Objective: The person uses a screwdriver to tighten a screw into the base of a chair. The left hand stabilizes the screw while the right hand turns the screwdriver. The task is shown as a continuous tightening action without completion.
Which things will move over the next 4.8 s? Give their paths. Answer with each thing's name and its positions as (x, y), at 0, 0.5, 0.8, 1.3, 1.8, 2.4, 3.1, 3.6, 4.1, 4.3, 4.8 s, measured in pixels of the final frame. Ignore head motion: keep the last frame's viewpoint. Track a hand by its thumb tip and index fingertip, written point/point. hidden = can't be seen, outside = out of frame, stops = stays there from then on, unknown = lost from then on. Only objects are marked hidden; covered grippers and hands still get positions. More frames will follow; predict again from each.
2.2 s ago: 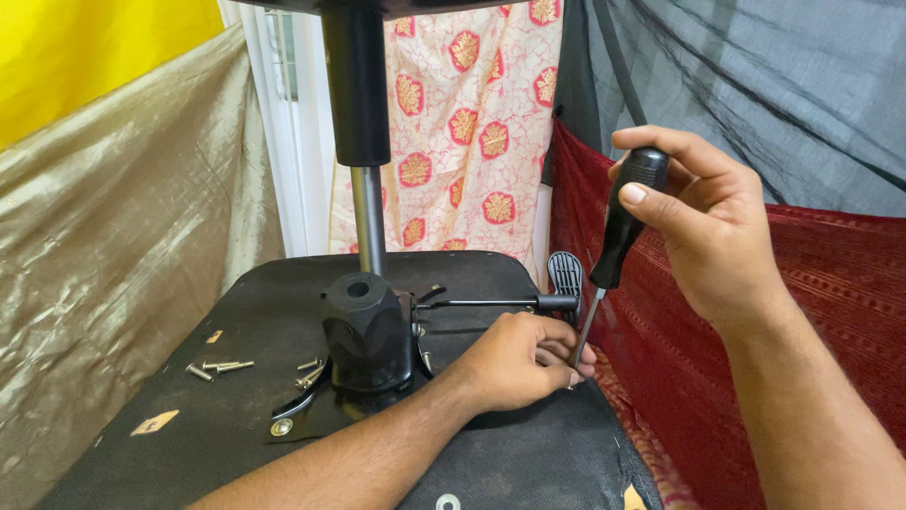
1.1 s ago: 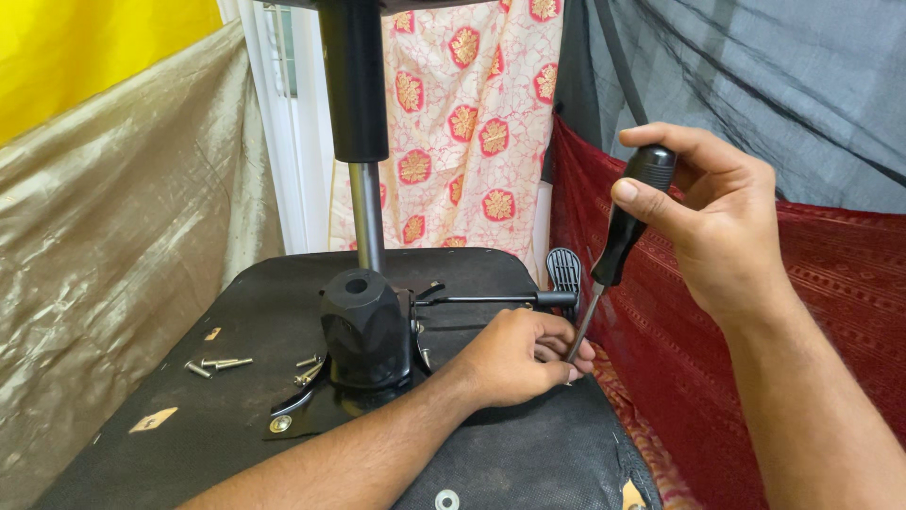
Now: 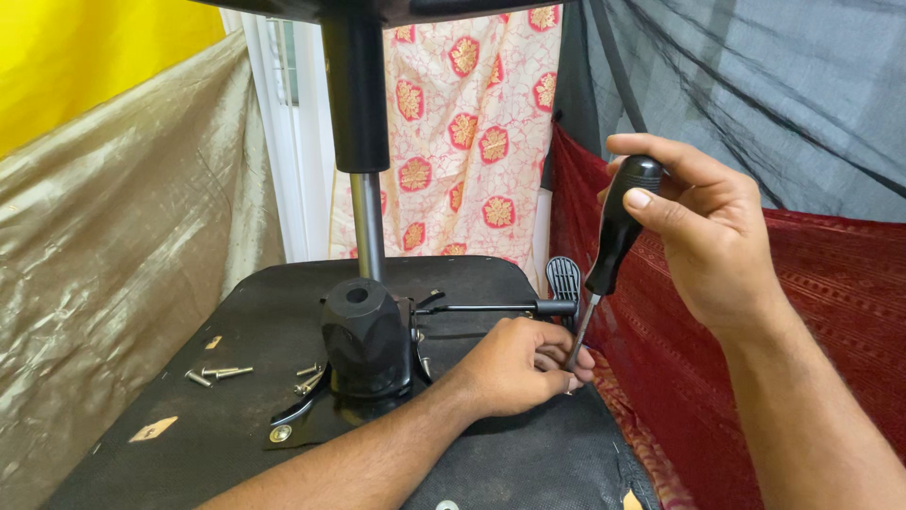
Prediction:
right hand: (625, 200)/(618, 147) (621, 199)/(618, 144) (619, 199)/(616, 142) (604, 207)/(609, 145) (606, 209)/(608, 143) (605, 199)/(605, 145) (612, 202)/(609, 141) (599, 207)/(600, 144) (627, 204)/(618, 132) (631, 197)/(620, 136) (645, 184)/(633, 140)

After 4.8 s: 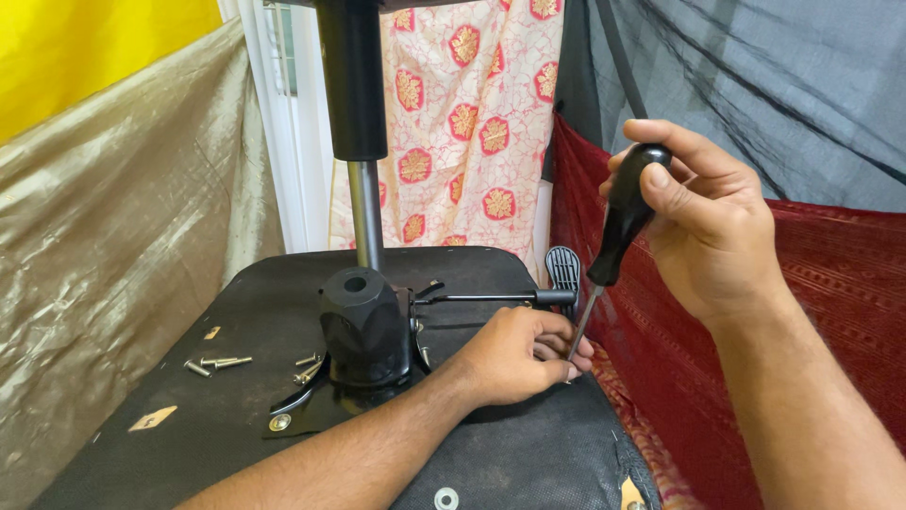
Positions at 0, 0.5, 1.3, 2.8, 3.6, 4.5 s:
right hand: (648, 175)/(636, 130) (635, 176)/(627, 134) (639, 169)/(614, 132) (639, 173)/(614, 137) (645, 158)/(627, 134) (652, 156)/(617, 139)

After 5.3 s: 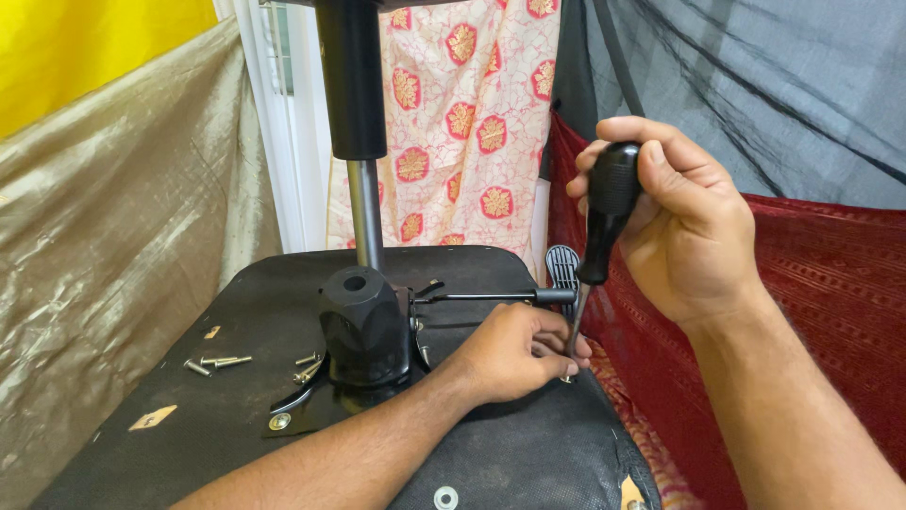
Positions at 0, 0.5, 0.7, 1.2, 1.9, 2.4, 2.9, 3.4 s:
right hand: (650, 151)/(614, 133) (640, 158)/(617, 133) (659, 144)/(618, 129) (653, 153)/(627, 141) (649, 158)/(621, 134) (632, 166)/(626, 145) (638, 156)/(617, 136) (660, 142)/(615, 132)

